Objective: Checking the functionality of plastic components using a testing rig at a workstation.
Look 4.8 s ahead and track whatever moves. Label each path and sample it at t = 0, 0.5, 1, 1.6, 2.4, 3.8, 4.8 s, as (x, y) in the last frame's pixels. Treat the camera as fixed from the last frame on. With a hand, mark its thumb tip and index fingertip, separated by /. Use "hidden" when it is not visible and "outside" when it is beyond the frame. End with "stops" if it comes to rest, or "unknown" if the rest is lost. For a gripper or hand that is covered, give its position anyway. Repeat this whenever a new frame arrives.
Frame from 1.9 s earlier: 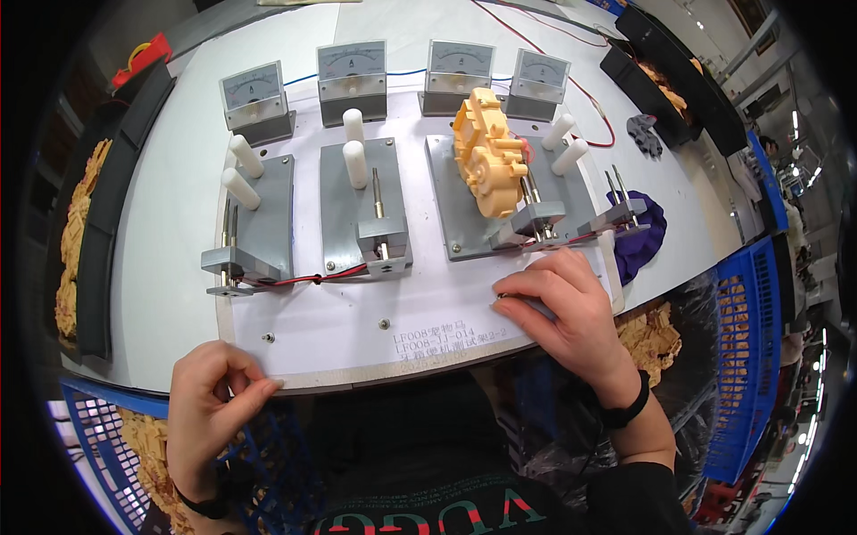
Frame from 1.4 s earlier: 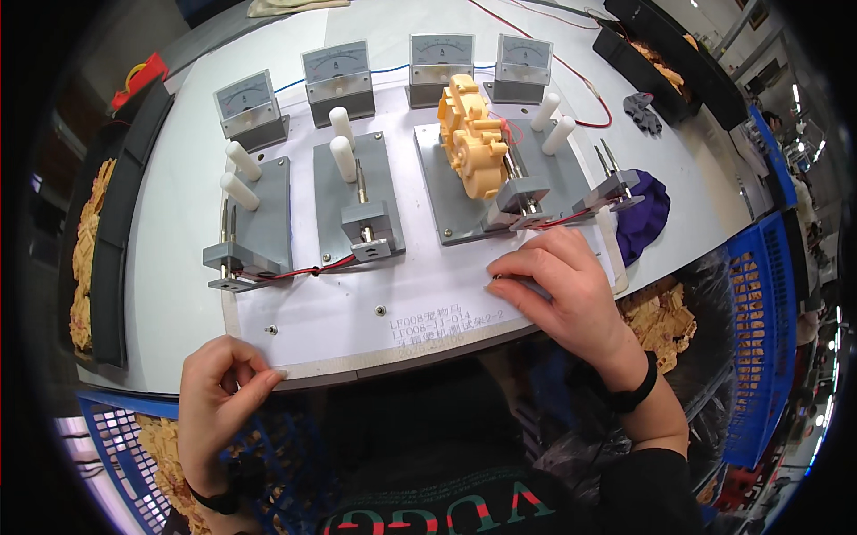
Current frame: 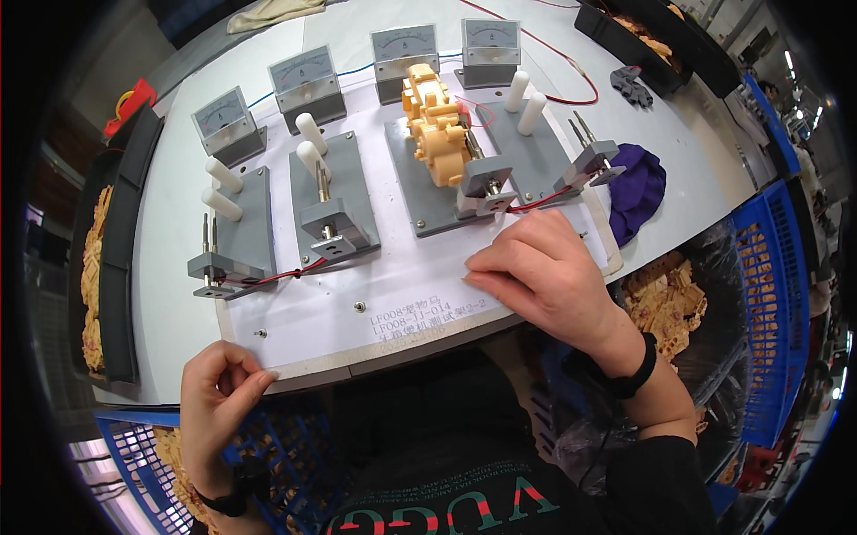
yellow plastic gearbox: (435, 126) (435, 126) (450, 147) (438, 53) hidden hidden hidden
yellow plastic gearbox: hidden hidden hidden hidden hidden (180, 446) (149, 205)
left hand: (269, 376)/(250, 377) (275, 379)/(260, 373) (438, 168)/(479, 122) (427, 75)/(482, 34) outside (185, 454)/(159, 440) (148, 223)/(131, 175)
right hand: (481, 281)/(485, 267) (479, 281)/(490, 262) (481, 251)/(494, 202) (473, 254)/(490, 199) (825, 319)/(815, 315) (438, 326)/(437, 330) (245, 337)/(227, 282)

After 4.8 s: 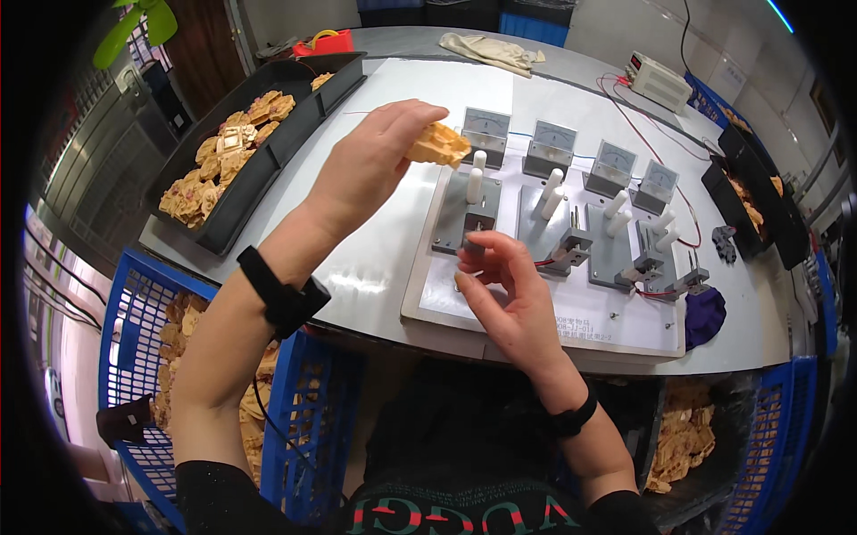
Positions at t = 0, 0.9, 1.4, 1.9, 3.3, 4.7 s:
yellow plastic gearbox: (437, 144) (463, 164) (477, 175) stops
left hand: (404, 152)/(441, 113) (479, 207)/(525, 179) (289, 311)/(290, 278) (226, 387)/(217, 361) (171, 361)/(164, 340) (480, 222)/(473, 164)
right hand: (461, 281)/(473, 237) (487, 273)/(505, 217) (476, 303)/(479, 283) (462, 289)/(470, 286) (467, 291)/(474, 286) (576, 287)/(601, 249)

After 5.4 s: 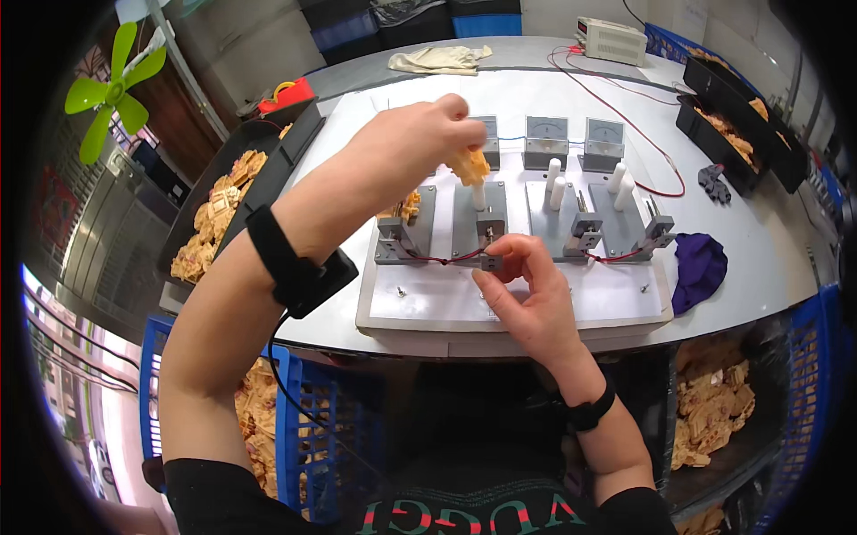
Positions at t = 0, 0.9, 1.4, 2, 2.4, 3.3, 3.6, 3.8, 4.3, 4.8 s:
yellow plastic gearbox: (465, 160) (482, 156) (476, 192) stops
yellow plastic gearbox: hidden hidden hidden hidden hidden (167, 427) (218, 348) (426, 236) (532, 142) (555, 147)
left hand: (431, 157)/(469, 137) (458, 166)/(481, 152) (442, 216)/(501, 179) (234, 361)/(234, 345) (277, 421)/(257, 393) (168, 442)/(166, 428) (209, 385)/(223, 331) (394, 248)/(394, 195) (547, 148)/(521, 106) (552, 174)/(533, 120)
right hand: (478, 280)/(491, 251) (482, 280)/(495, 252) (487, 276)/(499, 242) (509, 254)/(521, 221) (511, 245)/(522, 217) (506, 245)/(520, 208) (534, 277)/(549, 224) (629, 287)/(642, 251) (575, 262)/(586, 233) (572, 275)/(585, 249)

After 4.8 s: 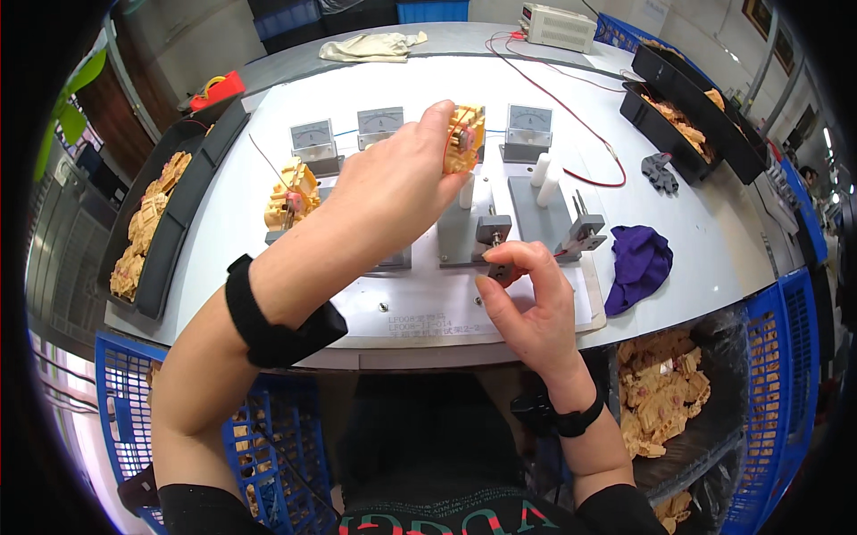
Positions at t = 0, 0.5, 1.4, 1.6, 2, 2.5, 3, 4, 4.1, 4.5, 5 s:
yellow plastic gearbox: (463, 139) (470, 132) (469, 185) stops
left hand: (457, 170)/(438, 109) (477, 161)/(467, 102) (349, 269)/(363, 180) (257, 298)/(255, 258) (287, 303)/(282, 271) (290, 304)/(294, 291) (291, 306)/(292, 298) (292, 307)/(298, 299) (292, 307)/(298, 299) (301, 311)/(301, 301) (301, 310)/(300, 302)
right hand: (480, 285)/(493, 256) (483, 283)/(495, 256) (511, 275)/(528, 243) (506, 291)/(514, 266) (489, 302)/(498, 297) (445, 317)/(447, 300) (397, 309)/(402, 303) unknown

